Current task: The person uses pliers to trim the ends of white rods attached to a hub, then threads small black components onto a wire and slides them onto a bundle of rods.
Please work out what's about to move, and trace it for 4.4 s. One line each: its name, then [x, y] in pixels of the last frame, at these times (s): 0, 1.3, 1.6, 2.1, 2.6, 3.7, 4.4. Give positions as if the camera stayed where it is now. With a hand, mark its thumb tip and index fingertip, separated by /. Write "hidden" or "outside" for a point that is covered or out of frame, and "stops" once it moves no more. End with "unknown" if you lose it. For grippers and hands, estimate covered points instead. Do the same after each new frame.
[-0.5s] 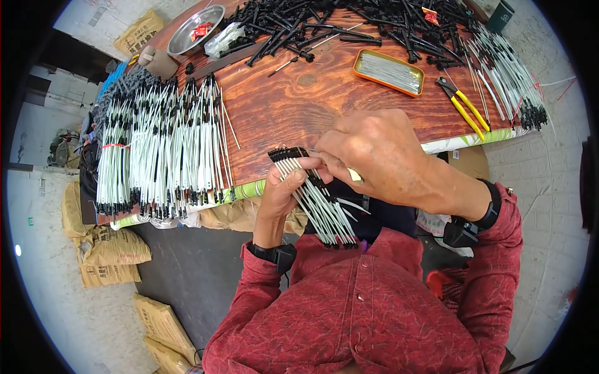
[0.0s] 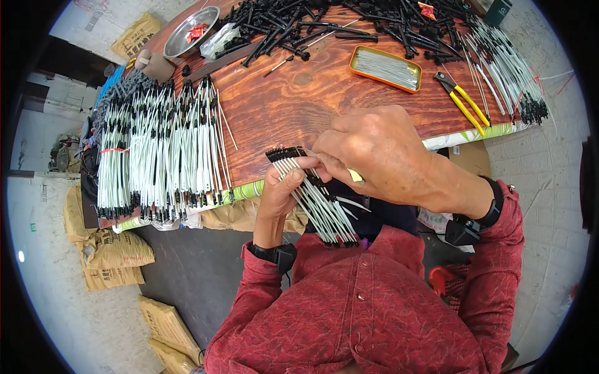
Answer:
bundle of white rods with black tips: [313, 195] [325, 192] [325, 186] [326, 190] [326, 186] [320, 191] [311, 184]
thin metal wire: hidden [312, 191] [311, 188] [309, 189] [309, 184] [302, 188] [297, 177]
small tool with pale yellow-green handle: [355, 175] [395, 178] [403, 191] [408, 182] [403, 182] [394, 160] [432, 85]
left hand: [298, 173]/[315, 160] [336, 188]/[347, 183] [337, 187]/[347, 182] [336, 192]/[350, 188] [337, 190]/[348, 187] [331, 192]/[344, 190] [320, 181]/[332, 181]
right hand: [331, 158]/[332, 153] [369, 180]/[358, 171] [367, 173]/[358, 165] [369, 170]/[357, 162] [367, 170]/[357, 163] [365, 170]/[357, 167] [403, 75]/[400, 74]

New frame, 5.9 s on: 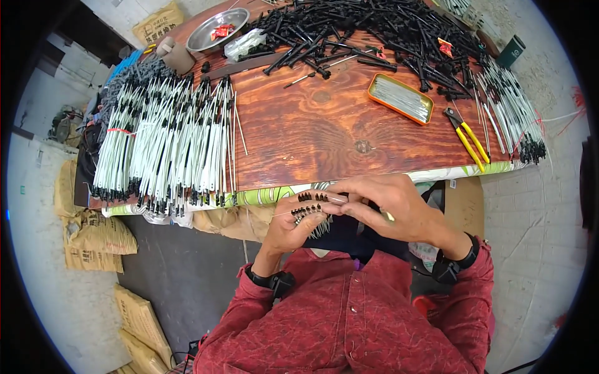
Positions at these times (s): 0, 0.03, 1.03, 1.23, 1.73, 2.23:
bundle of white rods with black tips: [312, 213] [312, 213] [315, 209] [318, 210] [322, 212] [325, 213]
right hand: [348, 207]/[336, 186] [347, 207]/[333, 186] [357, 200]/[331, 184] [360, 202]/[331, 185] [356, 200]/[332, 188] [354, 204]/[337, 190]

